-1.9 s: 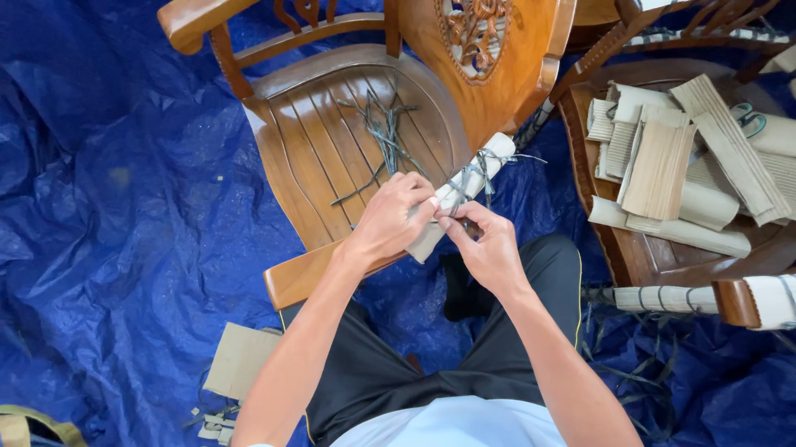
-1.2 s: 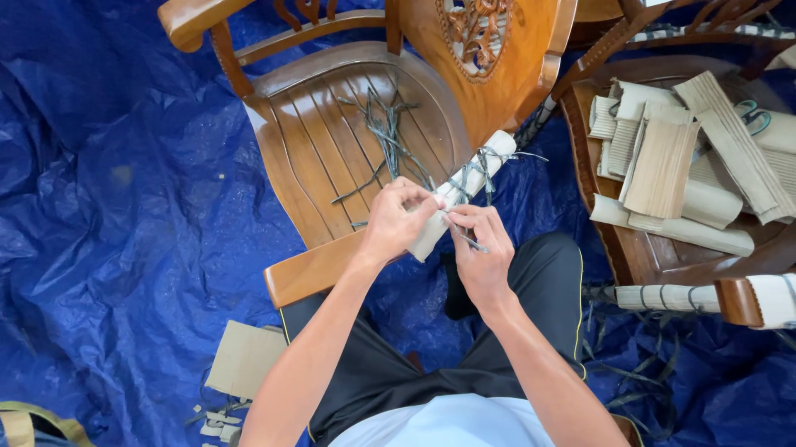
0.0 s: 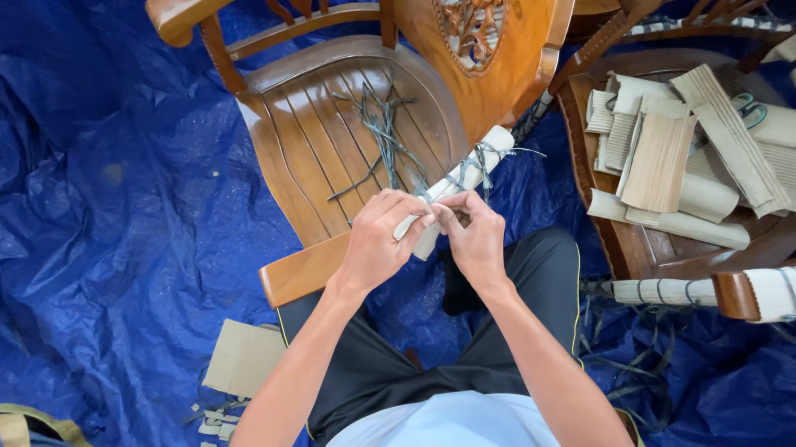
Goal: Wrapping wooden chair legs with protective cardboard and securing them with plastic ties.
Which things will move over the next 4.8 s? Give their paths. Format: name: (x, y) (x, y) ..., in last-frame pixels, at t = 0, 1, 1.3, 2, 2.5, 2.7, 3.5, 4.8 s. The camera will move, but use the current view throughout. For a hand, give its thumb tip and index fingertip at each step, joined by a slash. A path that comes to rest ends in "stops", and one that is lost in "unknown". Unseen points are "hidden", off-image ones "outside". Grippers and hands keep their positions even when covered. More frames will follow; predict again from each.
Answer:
carved wooden armchair: (368, 124) (368, 124) (368, 124) (368, 124) (368, 124) (368, 124) (382, 124) (428, 101)
gray plastic tie: (430, 206) (438, 215) (437, 216) (444, 206) (445, 215) (447, 216) (510, 159) (510, 159)
left hand: (428, 218)/(422, 211) (434, 216)/(441, 191) (435, 218)/(429, 196) (436, 206)/(436, 197) (429, 201)/(425, 197) (430, 201)/(428, 195) (441, 247)/(419, 197) (506, 183)/(489, 147)
right hand: (438, 206)/(443, 203) (442, 220)/(444, 214) (445, 221)/(441, 211) (450, 207)/(455, 206) (453, 229)/(460, 229) (457, 227)/(463, 227) (508, 233)/(516, 223) (556, 36)/(563, 35)

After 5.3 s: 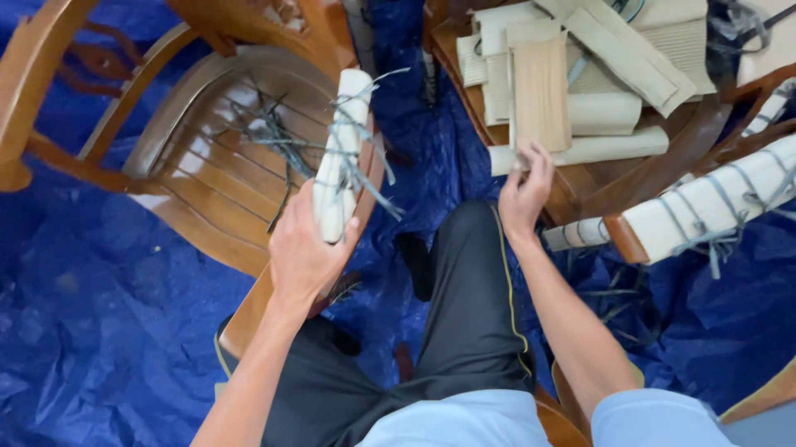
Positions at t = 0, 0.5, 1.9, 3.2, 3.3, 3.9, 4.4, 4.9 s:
carved wooden armchair: (249, 137) (261, 135) (260, 144) (269, 143) (262, 151) stops
wide cream cardboard sheet: hidden (536, 93) (535, 78) (597, 85) (555, 119) (262, 349) (256, 302) (260, 303)
folded brown cardboard piece: (541, 96) (585, 83) (615, 95) stops
left hand: (354, 220)/(312, 180) (354, 227)/(318, 187) (355, 217)/(316, 182) (331, 215)/(289, 185) (298, 216)/(269, 194) (246, 316)/(250, 283) (238, 272)/(242, 244) (282, 282)/(256, 241)
right hand: (515, 163)/(520, 148) (569, 151)/(583, 132) (539, 123)/(539, 126) (586, 119)/(599, 113) (540, 159)/(558, 147) (280, 364)/(265, 373) (271, 317)/(253, 332) (289, 311)/(285, 323)

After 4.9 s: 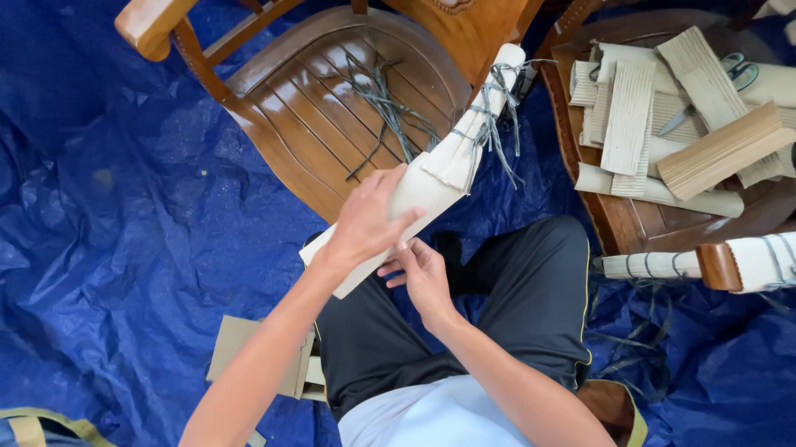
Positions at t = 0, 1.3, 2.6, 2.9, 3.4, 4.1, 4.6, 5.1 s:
left hand: (419, 209)/(403, 166) (447, 204)/(420, 158) (393, 253)/(355, 213) (400, 248)/(368, 210) (389, 263)/(350, 222) (381, 260)/(346, 223) (399, 243)/(372, 206) (398, 249)/(373, 208)
right hand: (401, 241)/(388, 252) (464, 192)/(427, 150) (414, 240)/(392, 190) (408, 236)/(393, 199) (412, 237)/(393, 200) (411, 243)/(388, 189) (412, 236)/(392, 198) (382, 101)/(389, 90)

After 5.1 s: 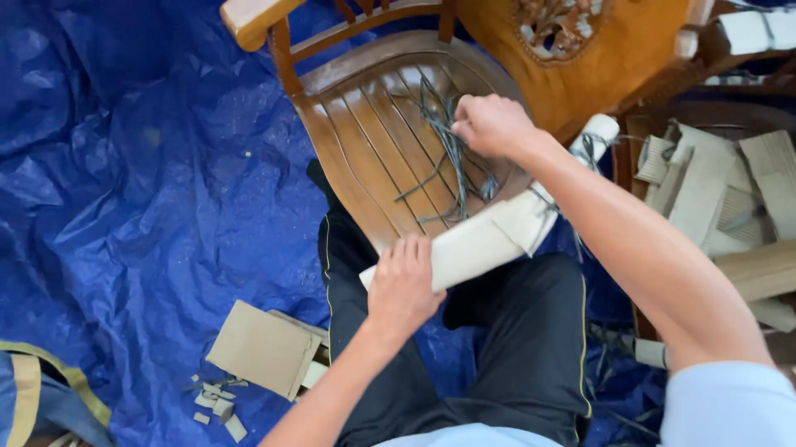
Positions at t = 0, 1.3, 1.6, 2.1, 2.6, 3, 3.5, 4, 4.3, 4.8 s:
wide cream cardboard sheet: (448, 258) (444, 264) (447, 267) (444, 269) (447, 268) (446, 260) (444, 259) (436, 266) (435, 266) (431, 272)
gray plastic tie: (455, 128) (467, 100) (504, 57) (579, 308) (496, 296) (499, 281) (514, 274) (519, 267) (518, 263) (526, 256)
left hand: (440, 289)/(428, 243) (441, 299)/(427, 251) (443, 301)/(429, 254) (488, 286)/(457, 231) (501, 264)/(483, 227) (503, 266)/(490, 221) (502, 263)/(490, 220) (486, 205)/(470, 205) (488, 206)/(486, 196) (508, 215)/(507, 207)
right hand: (453, 137)/(460, 128) (476, 100)/(473, 103) (504, 54)/(500, 63) (605, 273)/(599, 275) (502, 249)/(491, 245) (501, 251)/(500, 249) (552, 246)/(509, 244) (546, 233)/(511, 239) (546, 233)/(512, 244) (534, 233)/(517, 258)

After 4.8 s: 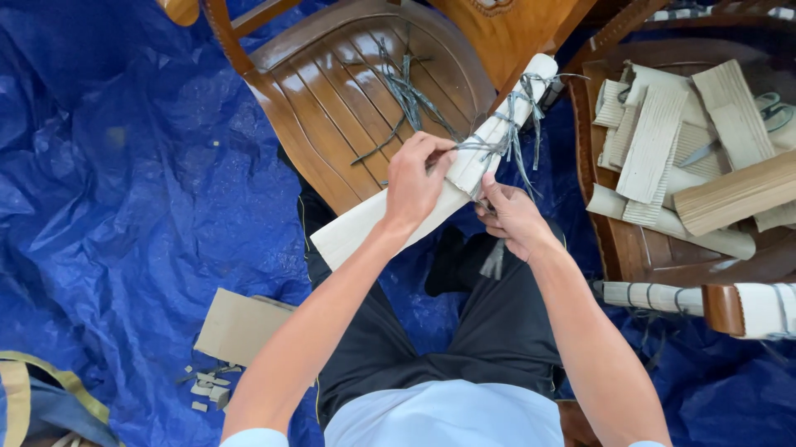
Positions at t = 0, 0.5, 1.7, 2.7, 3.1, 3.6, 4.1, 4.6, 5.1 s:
gray plastic tie: (480, 196) (484, 183) (482, 192) (479, 167) (494, 192) (476, 187) (483, 187) (472, 183) (480, 188)
left hand: (454, 155)/(452, 147) (454, 175)/(454, 165) (461, 187)/(463, 180) (468, 189)/(470, 181) (480, 192)/(487, 182) (469, 173)/(467, 174) (482, 169)/(467, 176) (458, 147)/(443, 151) (467, 163)/(463, 166)
right hand: (489, 174)/(477, 202) (485, 184)/(486, 191) (491, 210)/(482, 195) (475, 162)/(477, 165) (476, 187)/(466, 174) (488, 193)/(475, 179) (482, 188)/(490, 185) (484, 203)/(486, 208) (499, 194)/(498, 194)

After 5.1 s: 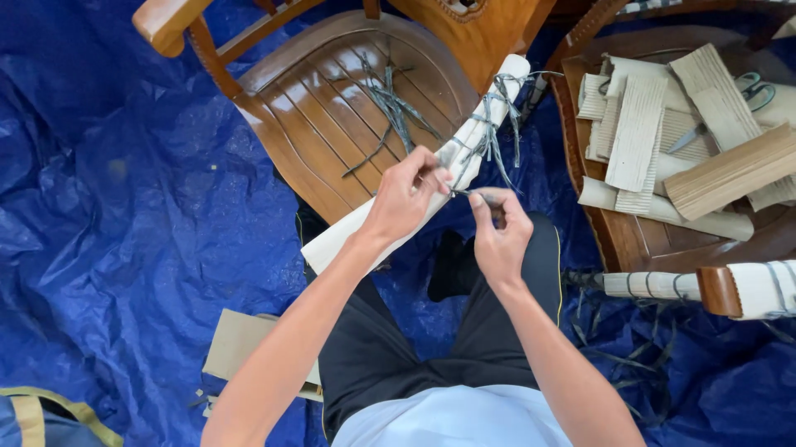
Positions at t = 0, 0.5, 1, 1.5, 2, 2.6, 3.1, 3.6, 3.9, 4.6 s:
gray plastic tie: (455, 191) (464, 183) (443, 189) (454, 193) (449, 179) (448, 181) stops
left hand: (439, 168)/(436, 171) (461, 184)/(451, 178) (436, 145)/(427, 153) (443, 194)/(439, 185) (451, 180)/(447, 158) (439, 188)/(441, 178) (440, 187)/(433, 179) (441, 184)/(437, 175) (431, 186)/(421, 171) (444, 194)/(436, 186)
right hand: (474, 195)/(474, 196) (457, 191)/(462, 187) (453, 199)/(454, 196) (452, 176)/(450, 175) (461, 176)/(455, 178) (451, 170)/(454, 173) (450, 172)/(457, 170) (449, 186)/(454, 178) (456, 184)/(455, 180) (453, 180)/(455, 182)

